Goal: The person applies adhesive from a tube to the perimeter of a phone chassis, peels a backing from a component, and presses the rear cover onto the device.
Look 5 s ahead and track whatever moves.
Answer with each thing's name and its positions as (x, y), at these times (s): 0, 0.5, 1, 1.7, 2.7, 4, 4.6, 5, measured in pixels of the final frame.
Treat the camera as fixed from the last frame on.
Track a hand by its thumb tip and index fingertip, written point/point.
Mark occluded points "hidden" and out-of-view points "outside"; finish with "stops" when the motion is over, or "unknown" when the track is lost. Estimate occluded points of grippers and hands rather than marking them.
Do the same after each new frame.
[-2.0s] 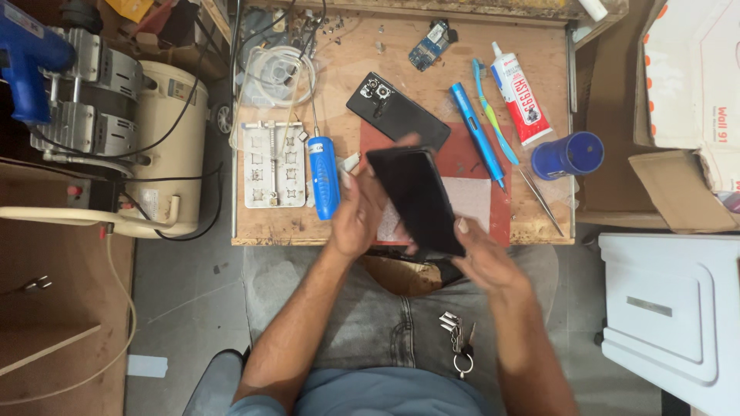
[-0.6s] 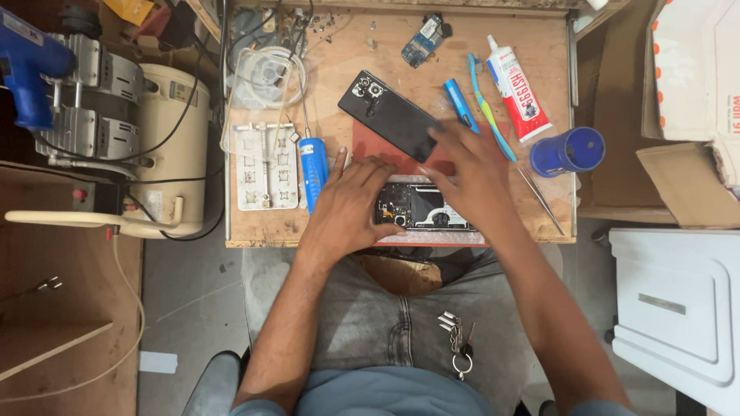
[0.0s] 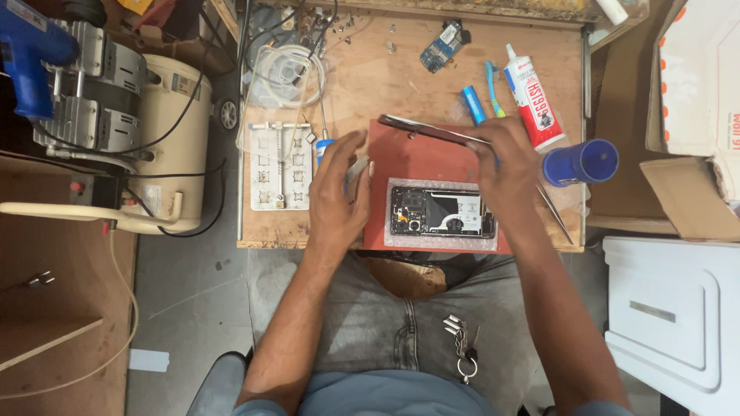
black phone rear cover: (432, 131) (445, 169) (444, 174) (370, 184) (369, 192) (363, 188) (348, 182) (376, 194)
red and white adhesive tube: (534, 103) (534, 103) (534, 103) (534, 103) (420, 173) (417, 168) (395, 159) (423, 178)
small white tube cap: (510, 50) (510, 50) (510, 50) (510, 50) (469, 206) (468, 188) (470, 160) (466, 158)
left hand: (367, 165)/(362, 133) (396, 179)/(401, 164) (394, 180)/(399, 167) (381, 180)/(390, 144) (350, 191)/(411, 157) (360, 192)/(403, 159) (338, 188)/(383, 150) (379, 201)/(420, 170)
right hand: (475, 143)/(476, 133) (464, 179)/(478, 163) (424, 191)/(434, 177) (455, 163)/(458, 152) (458, 205)/(459, 177) (467, 195)/(483, 167) (468, 163)/(468, 150) (445, 172)/(436, 142)

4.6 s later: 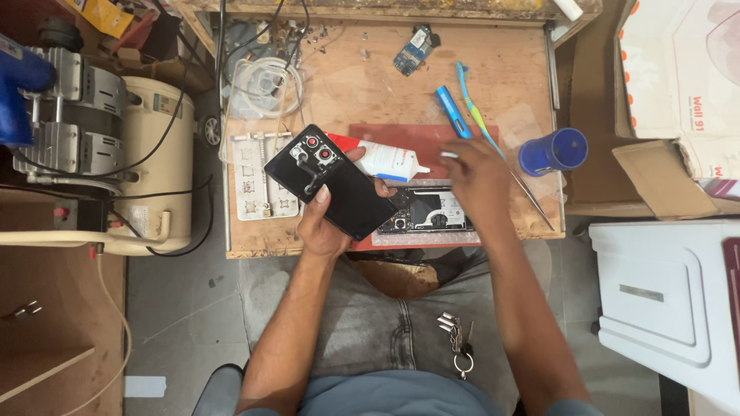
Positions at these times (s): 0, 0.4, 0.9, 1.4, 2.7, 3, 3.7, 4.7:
black phone rear cover: (331, 183) (360, 191) (374, 195) (378, 197) (401, 232) (405, 233) (410, 237) (413, 238)
red and white adhesive tube: (376, 159) (405, 175) (606, 101) (609, 212) (464, 259) (462, 261) (455, 266) (458, 269)
left hand: (322, 191)/(364, 152) (363, 200)/(400, 168) (369, 191)/(407, 157) (367, 186)/(404, 152) (410, 246)/(426, 215) (415, 242)/(431, 200) (416, 243)/(434, 221) (415, 248)/(430, 234)
right hand: (447, 158)/(445, 145) (425, 168)/(414, 141) (583, 156)/(565, 131) (589, 229)/(577, 176) (425, 272)/(441, 212) (421, 269)/(435, 215) (415, 272)/(430, 220) (416, 274)/(433, 222)

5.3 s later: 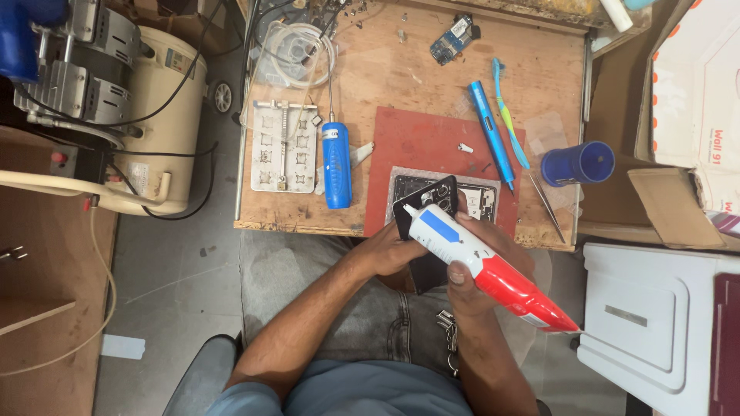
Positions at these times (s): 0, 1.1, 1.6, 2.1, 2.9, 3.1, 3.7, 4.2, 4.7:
red and white adhesive tube: (486, 268) (500, 261) (502, 261) (508, 259) (517, 259) (517, 259) (530, 258) stops
left hand: (427, 245)/(445, 230) (432, 243)/(453, 222) (434, 243)/(452, 210) (431, 244)/(450, 228) (432, 247)/(447, 240) stops
right hand: (453, 266)/(469, 216) (471, 262)/(482, 212) (472, 261)/(484, 212) (476, 260)/(487, 213) (490, 258)/(494, 210) (490, 255)/(495, 208) (505, 256)/(504, 206) (501, 252)/(504, 204) (507, 254)/(509, 205)

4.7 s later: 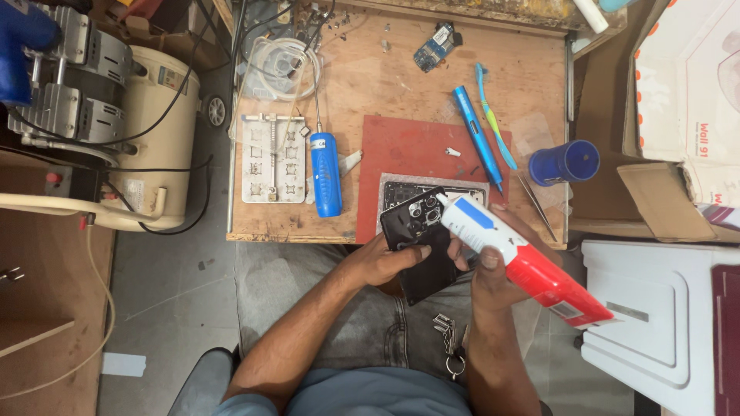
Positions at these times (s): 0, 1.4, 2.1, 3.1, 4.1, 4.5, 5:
black phone rear cover: (423, 245) (417, 245) (445, 245) (401, 219) (409, 217) stops
red and white adhesive tube: (518, 258) (561, 239) (563, 221) (501, 251) (412, 292) stops
left hand: (423, 253)/(438, 246) (425, 254)/(448, 215) (459, 291)/(454, 189) (384, 184)/(428, 183) (393, 189)/(432, 185) stops
right hand: (491, 253)/(494, 205) (565, 264)/(557, 185) (499, 221)/(588, 175) (500, 271)/(479, 215) (385, 300)/(400, 249) stops

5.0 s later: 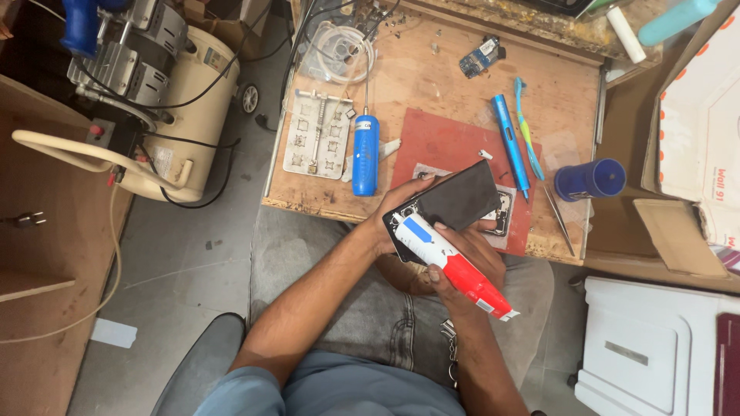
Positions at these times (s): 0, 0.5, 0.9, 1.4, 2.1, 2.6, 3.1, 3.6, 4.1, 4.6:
red and white adhesive tube: (451, 265) (452, 265) (455, 264) (457, 265) (467, 262) (467, 262) (471, 261) (476, 260) (482, 260) (485, 260)
right hand: (425, 263)/(440, 224) (428, 262)/(445, 223) (432, 262)/(448, 223) (433, 262)/(449, 224) (439, 257)/(456, 221) (442, 258)/(459, 222) (446, 258)/(463, 222) (450, 256)/(467, 221) (457, 256)/(472, 219) (459, 255)/(475, 218)

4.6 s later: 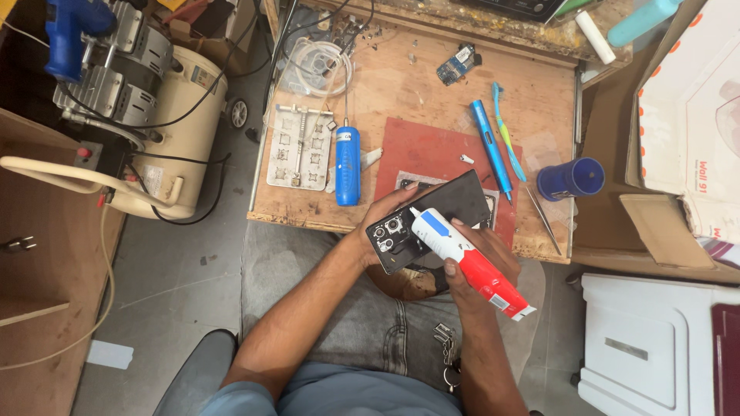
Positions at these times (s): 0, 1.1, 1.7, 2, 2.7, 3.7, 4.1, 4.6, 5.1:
red and white adhesive tube: (468, 261) (477, 259) (480, 257) (481, 257) (486, 256) (490, 255) (493, 253) (498, 252) (500, 252)
right hand: (441, 259)/(457, 220) (451, 256)/(465, 218) (457, 254)/(471, 218) (458, 255)/(473, 218) (462, 253)/(477, 214) (467, 252)/(481, 214) (469, 250)/(484, 214) (475, 247)/(489, 212) (480, 246)/(492, 212)

